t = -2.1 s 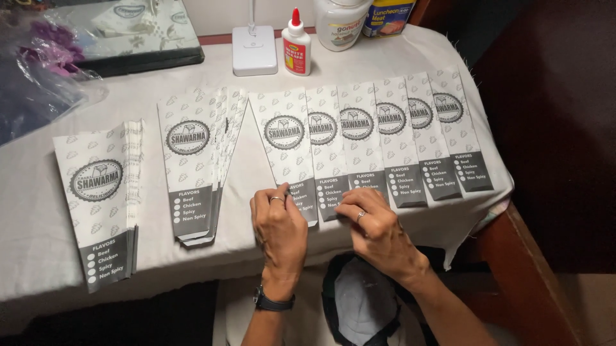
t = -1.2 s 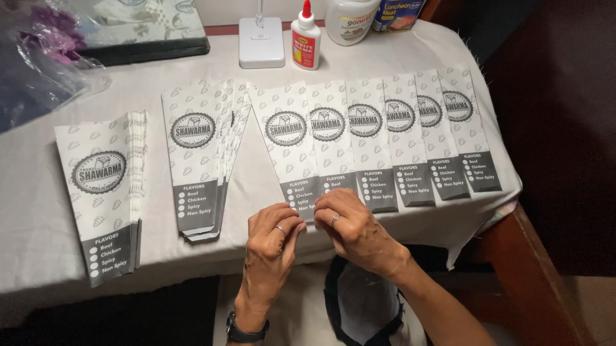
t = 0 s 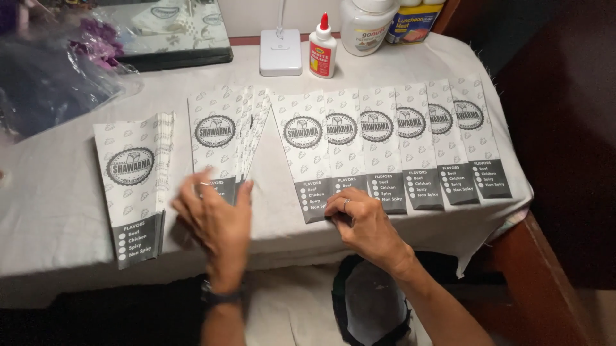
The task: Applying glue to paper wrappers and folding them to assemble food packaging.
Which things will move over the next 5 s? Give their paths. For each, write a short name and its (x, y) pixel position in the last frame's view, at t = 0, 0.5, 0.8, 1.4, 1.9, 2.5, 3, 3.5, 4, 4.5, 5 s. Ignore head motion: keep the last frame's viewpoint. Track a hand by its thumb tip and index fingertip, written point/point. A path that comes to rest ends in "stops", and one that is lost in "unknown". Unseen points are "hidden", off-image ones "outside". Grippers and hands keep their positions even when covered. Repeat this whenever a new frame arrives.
thick stack of shawarma wrappers: (135, 188) (135, 188) (135, 188) (135, 188) (135, 188) (135, 188) (135, 188) (135, 188) (135, 188) (90, 194) (115, 187)
thin stack of shawarma wrappers: (220, 154) (218, 152) (189, 154) (174, 157) (171, 161) stops
shawarma paper wrapper: hidden hidden hidden (162, 153) (251, 147) (269, 154) (270, 156) (272, 157) (276, 158) stops
left hand: (250, 193)/(218, 177) (224, 179)/(191, 178) (178, 185)/(167, 184) (150, 184)/(144, 183) (239, 184)/(222, 164) (283, 193)/(264, 173) (279, 227)/(280, 218) (276, 224)/(275, 223) (260, 227)/(269, 214) (124, 216)/(92, 224) (141, 215)/(114, 208)
right hand: (330, 215)/(326, 217) (329, 215)/(325, 219) (327, 215)/(324, 219) (330, 214)/(326, 218) (330, 215)/(324, 218) (331, 217)/(314, 213) (289, 219)/(289, 217) (288, 220)/(291, 222) (298, 218)/(293, 221) stops

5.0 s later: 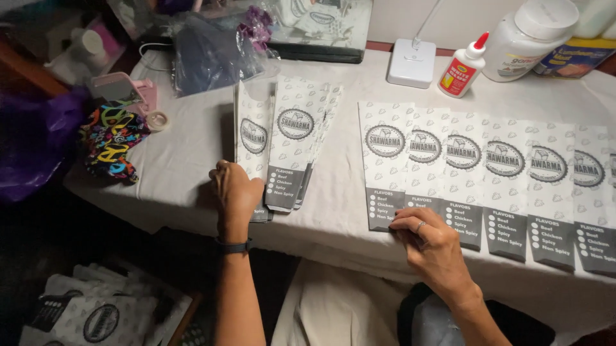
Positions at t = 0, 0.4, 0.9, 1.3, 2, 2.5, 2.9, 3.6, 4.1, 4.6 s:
thick stack of shawarma wrappers: (251, 154) (250, 151) (191, 142) stops
shawarma paper wrapper: hidden hidden hidden (295, 144) (358, 160) (366, 157) (365, 158) (365, 159) (359, 159) (356, 161)
left hand: (252, 182)/(233, 170) (248, 178)/(225, 165) (202, 162)/(186, 139) (274, 168)/(267, 161) (340, 186)/(345, 180) (348, 205)/(349, 202) (349, 230)/(349, 220) (347, 219)/(345, 218) (342, 217)/(339, 218) (325, 211)/(333, 209)
right hand: (400, 229)/(393, 229) (398, 229)/(392, 229) (398, 229)/(391, 227) (400, 230)/(391, 229) (406, 231)/(391, 220) (361, 227)/(361, 219) (358, 228)/(362, 225) (360, 222)/(363, 225) (358, 223)/(365, 225) (362, 226)/(359, 225)

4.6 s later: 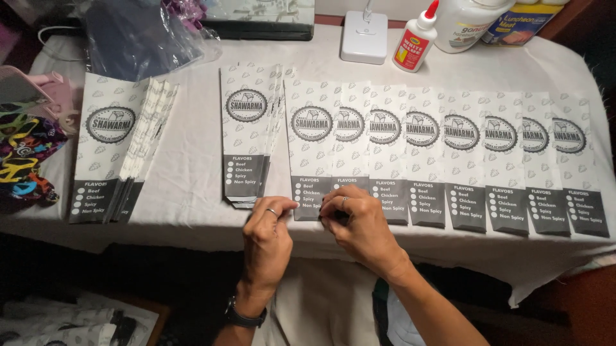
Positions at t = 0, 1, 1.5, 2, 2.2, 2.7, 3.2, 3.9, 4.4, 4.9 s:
thin stack of shawarma wrappers: (249, 133) (195, 142) (186, 140) stops
shawarma paper wrapper: hidden (169, 133) (257, 124) (268, 140) (272, 141) (276, 141) (276, 144) stops
left hand: (285, 207)/(293, 205) (159, 171)/(155, 181) (230, 176)/(225, 145) (268, 183)/(263, 162) (270, 184)/(266, 163) (276, 185)/(271, 165) (272, 219)/(266, 213) (266, 212)/(261, 215) (248, 210)/(252, 208) (177, 179)/(154, 177)
right hand: (326, 217)/(323, 218) (321, 220)/(321, 218) (321, 219)/(321, 219) (322, 218)/(316, 219) (325, 219)/(315, 218) (283, 215)/(280, 216) (278, 210)/(282, 216) (279, 210)/(280, 219) (287, 209)/(284, 216) (286, 212)/(283, 215)

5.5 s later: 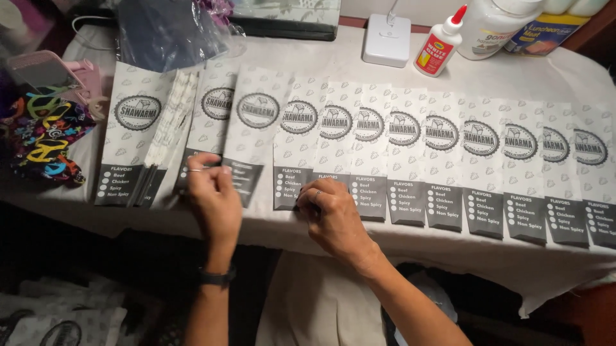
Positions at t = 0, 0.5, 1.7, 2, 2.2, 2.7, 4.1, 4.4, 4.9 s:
thin stack of shawarma wrappers: (212, 131) (212, 131) (212, 131) (212, 131) (212, 131) (212, 131) (195, 122) stops
left hand: (220, 169)/(216, 162) (247, 167)/(249, 160) (254, 207)/(257, 196) (250, 204)/(253, 197) (249, 200)/(251, 198) (247, 194)/(239, 196) (166, 153)/(161, 154) (167, 156)/(162, 159) (173, 157)/(166, 162)
right hand: (304, 205)/(301, 209) (301, 210)/(287, 207) (260, 204)/(266, 206) (260, 205)/(267, 208) (263, 202)/(269, 206) (269, 196)/(269, 201) (268, 200)/(265, 204) stops

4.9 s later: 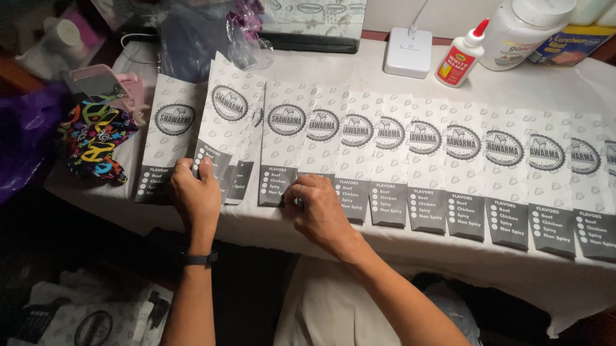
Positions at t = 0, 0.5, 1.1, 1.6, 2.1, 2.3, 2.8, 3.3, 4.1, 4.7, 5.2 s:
thin stack of shawarma wrappers: (226, 129) (241, 127) (246, 129) stops
white glue bottle with red cap: (461, 60) (461, 60) (466, 53) (456, 236) (472, 275) (456, 289) (429, 275) (431, 274) (399, 296) (414, 308) (397, 298)
round gray and black cloth pad: (447, 308) (447, 308) (447, 308) (447, 308) (447, 308) (447, 308) (447, 308) (447, 308) (437, 322) (441, 325) (443, 321)
left hand: (203, 161)/(197, 165) (228, 159)/(216, 147) (320, 160)/(317, 171) (471, 233)/(460, 205) (442, 259)/(459, 259) (433, 276)/(454, 271) (393, 270)/(405, 250) (384, 266)/(405, 247) (418, 317)/(399, 282) (425, 325)/(419, 295) (416, 313)/(400, 281)
right hand: (290, 204)/(286, 207) (329, 171)/(327, 161) (452, 62)/(466, 41) (526, 219)/(523, 202) (498, 307)/(500, 268) (455, 326)/(447, 276) (418, 300)/(445, 262) (441, 273)/(446, 257) (427, 333)/outside outside (448, 345)/(456, 332)

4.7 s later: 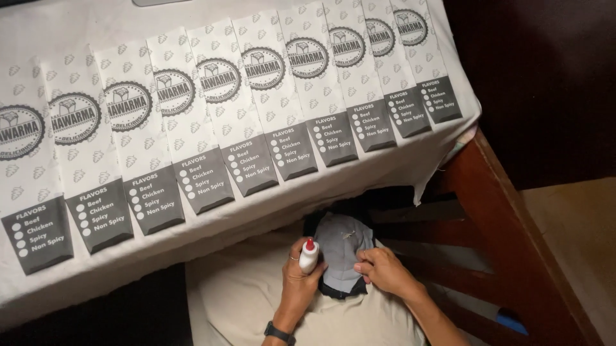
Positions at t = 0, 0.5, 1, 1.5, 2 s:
white glue bottle with red cap: (309, 258) (284, 264) (287, 261) (285, 267) (287, 267)
left hand: (325, 265)/(311, 242) (308, 264)/(283, 244) stops
right hand: (359, 265)/(369, 270) (347, 272)/(350, 257) (343, 268)/(348, 261) (347, 269)/(364, 275) (363, 249)/(385, 259)

